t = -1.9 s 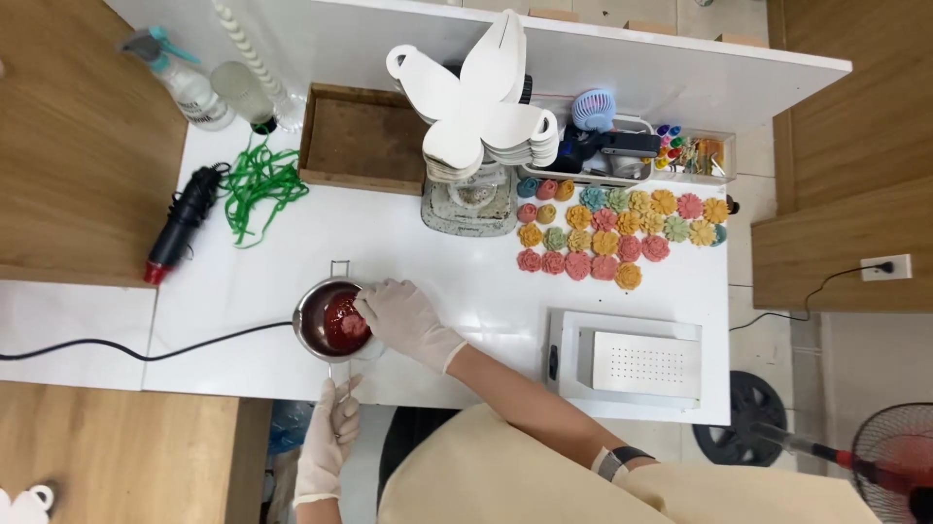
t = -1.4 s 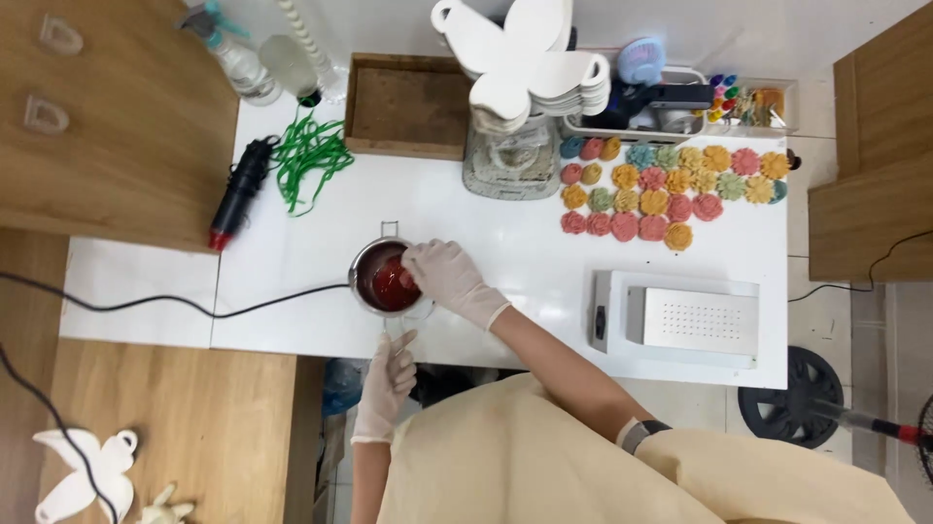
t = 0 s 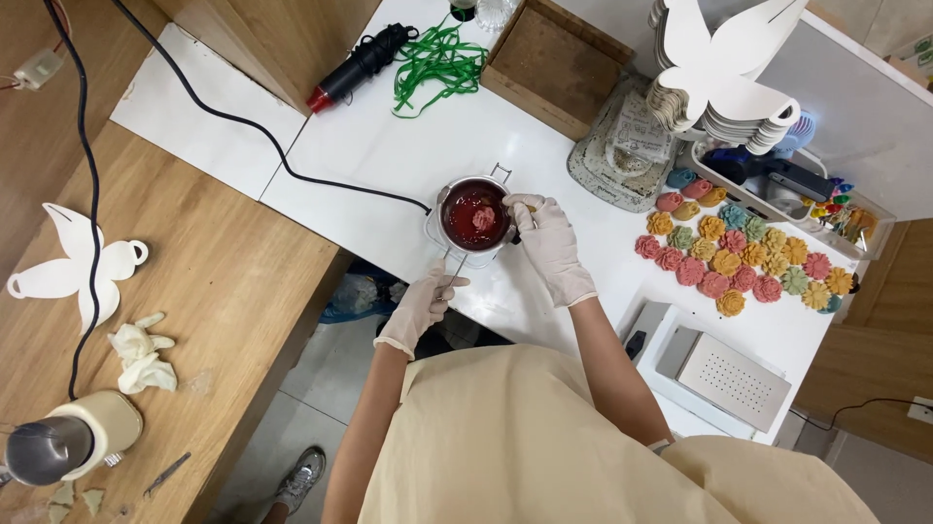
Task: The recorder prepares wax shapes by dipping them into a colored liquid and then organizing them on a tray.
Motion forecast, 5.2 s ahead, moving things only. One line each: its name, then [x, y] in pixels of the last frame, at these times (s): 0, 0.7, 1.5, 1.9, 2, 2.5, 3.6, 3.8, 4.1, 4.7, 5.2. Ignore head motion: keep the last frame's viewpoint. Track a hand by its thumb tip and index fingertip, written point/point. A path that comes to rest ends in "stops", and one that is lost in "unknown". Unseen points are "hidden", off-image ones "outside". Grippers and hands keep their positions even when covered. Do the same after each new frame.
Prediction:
thin gold spoon: [510, 211] [484, 218] [482, 215] [484, 215] [482, 214] [489, 210] [490, 210] [499, 207] [490, 208] [488, 216] [490, 219]
pink wax flower: [483, 218] [468, 222] [466, 221] [470, 228] [465, 220] [472, 218] [468, 219] [477, 219] [470, 217] [462, 223] [467, 227]
right hand: [518, 209]/[507, 205] [490, 217]/[488, 217] [491, 211]/[487, 216] [491, 209]/[488, 216] [489, 210]/[486, 216] [496, 206]/[490, 213] [497, 206]/[492, 212] [503, 204]/[496, 211] [499, 206]/[490, 210] stops

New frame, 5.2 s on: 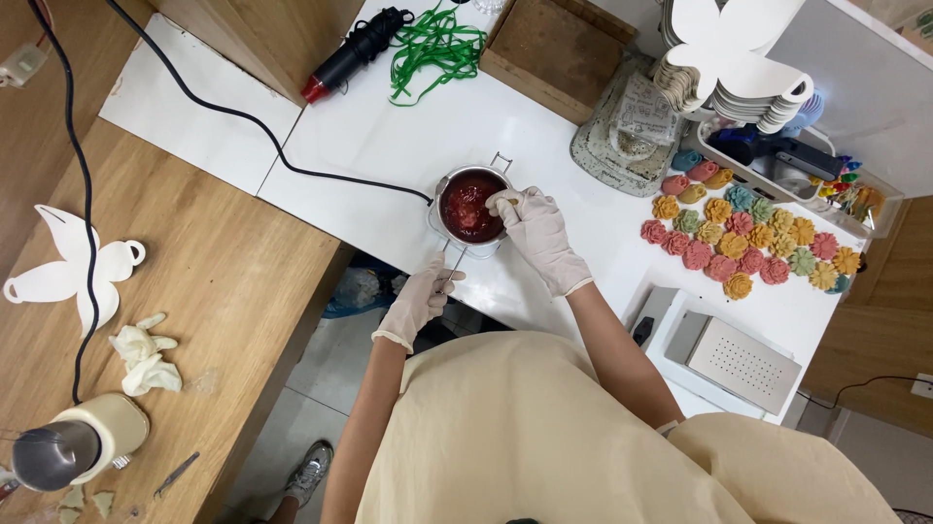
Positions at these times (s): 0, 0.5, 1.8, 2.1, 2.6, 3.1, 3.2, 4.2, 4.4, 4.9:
thin gold spoon: [491, 208] [493, 206] [508, 206] [502, 212] [504, 213] [509, 209] [512, 205] [485, 213] stops
right hand: [503, 201]/[493, 204] [507, 200]/[496, 203] [525, 197]/[510, 204] [521, 201]/[507, 209] [522, 204]/[507, 210] [523, 203]/[511, 207] [527, 200]/[514, 204] [489, 212]/[489, 216] [484, 213]/[484, 215] [482, 211]/[484, 215]

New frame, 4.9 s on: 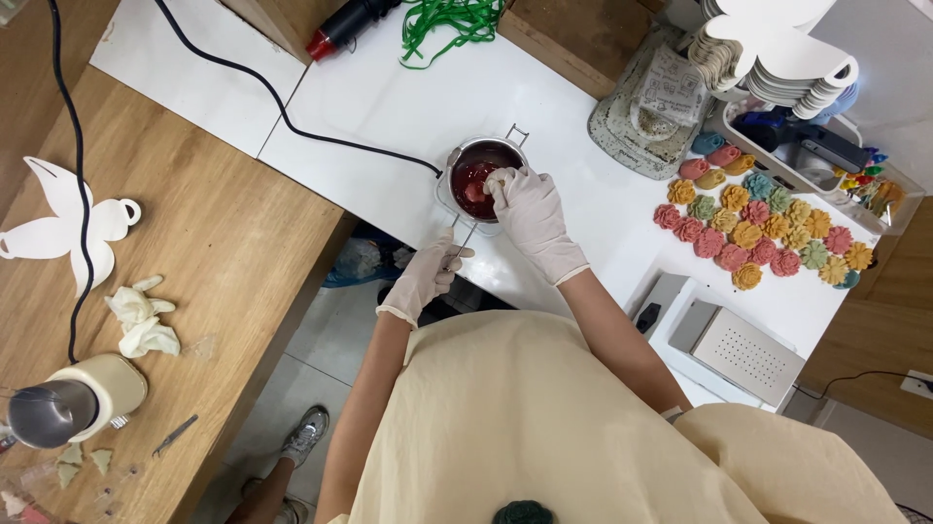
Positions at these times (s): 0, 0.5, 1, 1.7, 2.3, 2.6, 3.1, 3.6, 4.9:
thin gold spoon: [491, 186] [503, 186] [504, 176] [507, 175] [533, 163] [549, 165] [548, 182] [533, 193] [580, 210]
pink wax flower: [474, 191] [483, 194] [480, 182] [481, 189] [494, 185] [494, 185] [494, 185] [494, 185] hidden
small clear plastic mold: [203, 346] [203, 346] [203, 346] [203, 346] [203, 346] [197, 351] [230, 247] [357, 203] [571, 194]
left hand: [447, 229]/[469, 257] [448, 231]/[469, 259] [448, 232]/[468, 259] [454, 237]/[465, 250] [244, 351]/[210, 359] [213, 351]/[168, 352] [237, 251]/[190, 239] [378, 211]/[334, 192] [579, 217]/[596, 167]
right hand: [493, 184]/[495, 189] [504, 180]/[504, 187] [505, 174]/[504, 179] [511, 168]/[504, 179] [545, 150]/[534, 159] [559, 162]/[550, 162] [545, 183]/[540, 179] [565, 204]/[597, 189] [591, 236]/[610, 205]

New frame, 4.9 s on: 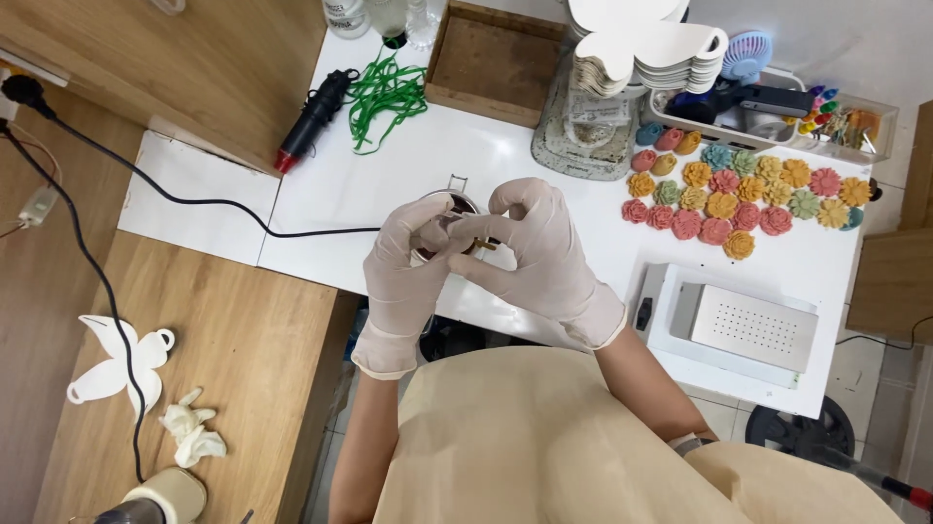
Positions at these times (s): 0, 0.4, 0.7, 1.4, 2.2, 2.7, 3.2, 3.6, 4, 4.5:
small clear plastic mold: [445, 229] [407, 230] [407, 230] [406, 236] [406, 238] [430, 233] [431, 232] [434, 223] stops
left hand: [462, 246]/[446, 202] [410, 249]/[388, 207] [402, 259]/[403, 207] [417, 258]/[425, 206] [418, 250]/[432, 200] [435, 243]/[427, 218] [443, 238]/[435, 219] [446, 237]/[439, 219] [445, 234]/[435, 212] [445, 229]/[438, 213]
right hand: [459, 263]/[459, 233] [409, 268]/[395, 231] [414, 261]/[395, 233] [414, 258]/[403, 244] [424, 266]/[421, 243] [452, 228]/[460, 217] [451, 237]/[432, 228] [459, 214]/[443, 200] [457, 226]/[437, 222] [448, 226]/[435, 222]

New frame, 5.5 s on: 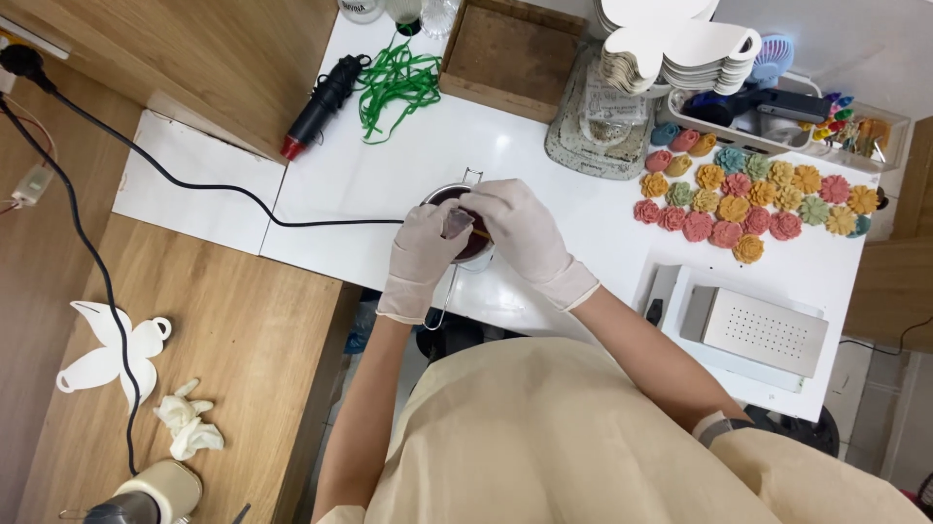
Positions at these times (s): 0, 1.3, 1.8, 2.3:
small clear plastic mold: [456, 223] [515, 258] [495, 264] [555, 288]
left hand: [470, 228]/[459, 205] [526, 273]/[506, 238] [512, 270]/[487, 231] [551, 307]/[555, 248]
right hand: [481, 224]/[466, 212] [547, 273]/[562, 232] [515, 272]/[538, 238] [552, 319]/[552, 263]

